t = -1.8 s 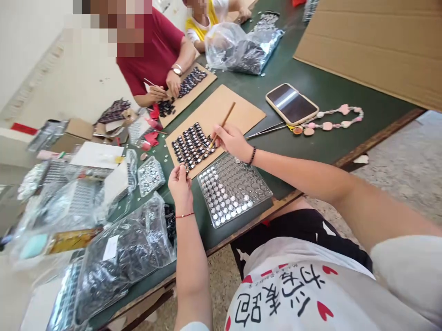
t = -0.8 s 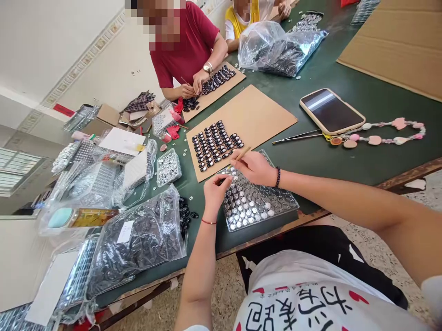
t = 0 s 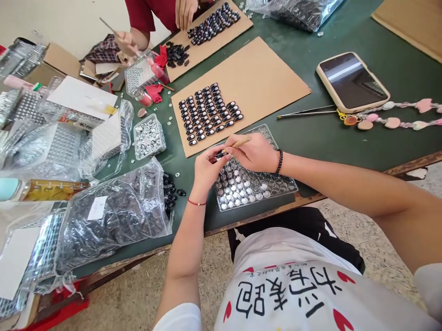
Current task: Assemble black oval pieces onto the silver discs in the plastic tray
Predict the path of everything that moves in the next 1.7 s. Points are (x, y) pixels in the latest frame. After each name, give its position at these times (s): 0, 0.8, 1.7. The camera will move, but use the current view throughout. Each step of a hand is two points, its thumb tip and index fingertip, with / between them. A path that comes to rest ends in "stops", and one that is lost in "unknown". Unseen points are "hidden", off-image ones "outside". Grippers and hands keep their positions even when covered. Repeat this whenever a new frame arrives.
wooden picker stick: (237, 144) (222, 137) (222, 87)
black oval piece: (220, 154) (221, 154) (225, 100)
left hand: (230, 158)/(226, 150) (234, 155)/(228, 148) (210, 156)/(207, 145)
right hand: (227, 149)/(226, 151) (226, 146)/(227, 145) (226, 97)/(225, 98)

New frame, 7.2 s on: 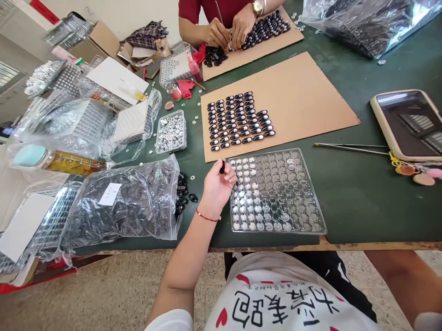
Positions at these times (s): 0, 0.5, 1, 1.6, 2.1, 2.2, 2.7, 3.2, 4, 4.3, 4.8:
wooden picker stick: hidden hidden hidden (310, 218) (269, 158) (267, 166) (273, 166) (292, 156) (295, 155) (295, 168) (285, 171)
black oval piece: (222, 167) (225, 170) (230, 169) (233, 172) (235, 175) hidden hidden hidden (224, 165) (243, 173) (249, 172)
left hand: (223, 161)/(224, 166) (225, 161)/(226, 163) (233, 162)/(233, 164) (241, 164)/(240, 165) (249, 174)/(253, 172) (251, 175)/(257, 168) (251, 171)/(252, 177) (253, 169)/(255, 163) (226, 155)/(227, 162) (257, 174)/(253, 170) (260, 180)/(258, 167)

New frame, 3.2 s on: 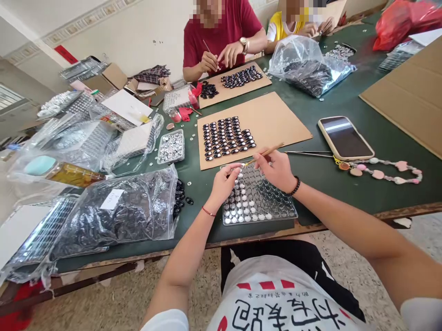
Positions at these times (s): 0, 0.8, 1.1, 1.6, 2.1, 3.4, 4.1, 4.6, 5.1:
wooden picker stick: (264, 154) (266, 153) (266, 161) (261, 165) (259, 167) (255, 158) stops
black oval piece: hidden (217, 167) (233, 173) (237, 171) (237, 172) (239, 170) (242, 173) stops
left hand: (239, 167)/(241, 165) (219, 159)/(220, 164) (243, 172)/(241, 171) (245, 176)/(244, 168) (245, 176)/(245, 168) (244, 172)/(244, 165) (197, 197)/(184, 186) (189, 189)/(187, 190) (194, 190)/(192, 193)
right hand: (255, 155)/(257, 160) (259, 153)/(258, 159) (257, 164)/(252, 168) (252, 169)/(246, 170) (251, 169)/(246, 171) (246, 166)/(249, 167) (244, 173)/(244, 171) stops

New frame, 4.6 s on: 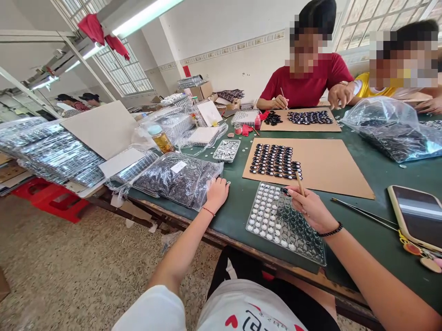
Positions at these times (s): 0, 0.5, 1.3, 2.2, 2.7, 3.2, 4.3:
wooden picker stick: (300, 186) (300, 186) (307, 186) (301, 151) (321, 160) (375, 214) (357, 200)
handful of black oval pieces: hidden hidden (244, 173) (257, 182) (260, 182) (263, 179) (255, 179)
left hand: (229, 185)/(226, 185) (232, 188)/(229, 190) (243, 163)/(246, 167) (260, 174)/(262, 172) (267, 175)/(267, 174) (266, 167)/(269, 172) (260, 173)/(262, 173)
right hand: (289, 191)/(286, 191) (289, 191)/(285, 191) (292, 186)/(290, 187) (297, 158)/(297, 159) (312, 162)/(310, 165) (363, 211)/(359, 215) (346, 200)/(337, 203)

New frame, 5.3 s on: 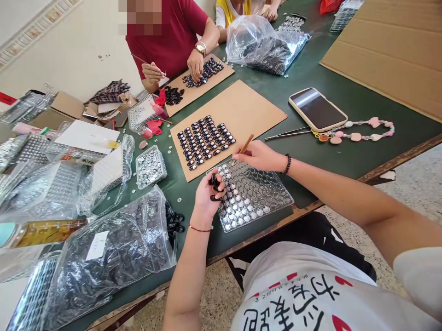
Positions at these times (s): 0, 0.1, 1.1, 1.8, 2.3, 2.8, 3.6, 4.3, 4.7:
wooden picker stick: (244, 148) (250, 136) (238, 171) (246, 192) (244, 179) (246, 152) (239, 169) (246, 154) (244, 150)
handful of black oval pieces: (215, 186) (216, 186) (217, 186) (215, 188) (215, 186) (214, 184) (213, 181) (206, 181) (208, 182)
right hand: (234, 157)/(236, 159) (238, 144)/(241, 148) (234, 181)/(238, 182) (252, 207)/(256, 206) (242, 196)/(247, 197) (234, 159)/(234, 160) (233, 174)/(230, 174) (234, 163)/(235, 165) (236, 154)/(235, 157)

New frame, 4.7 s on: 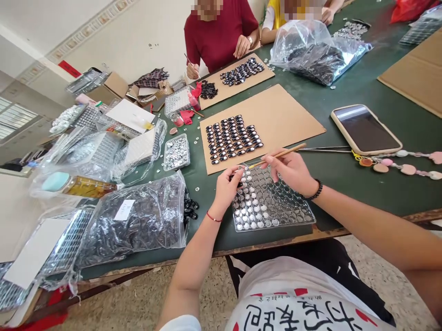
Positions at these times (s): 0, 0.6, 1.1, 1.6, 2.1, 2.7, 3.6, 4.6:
wooden picker stick: (278, 155) (282, 150) (282, 157) (270, 173) (269, 173) (268, 178) (254, 167) (253, 174)
handful of black oval pieces: (231, 177) (223, 180) (236, 181) (242, 181) (242, 181) (240, 180) (246, 180) (244, 183)
left hand: (238, 169)/(240, 166) (225, 168)/(224, 172) (250, 176)/(250, 174) (254, 182)/(254, 174) (253, 181)/(254, 173) (251, 177)/(254, 172) (250, 175)/(251, 170) (257, 183)/(257, 173)
right hand: (269, 158)/(265, 160) (273, 151)/(270, 153) (270, 161)/(266, 162) (260, 176)/(257, 178) (261, 176)/(256, 178) (258, 180)/(255, 181) (256, 178)/(251, 176) (255, 187)/(254, 187)

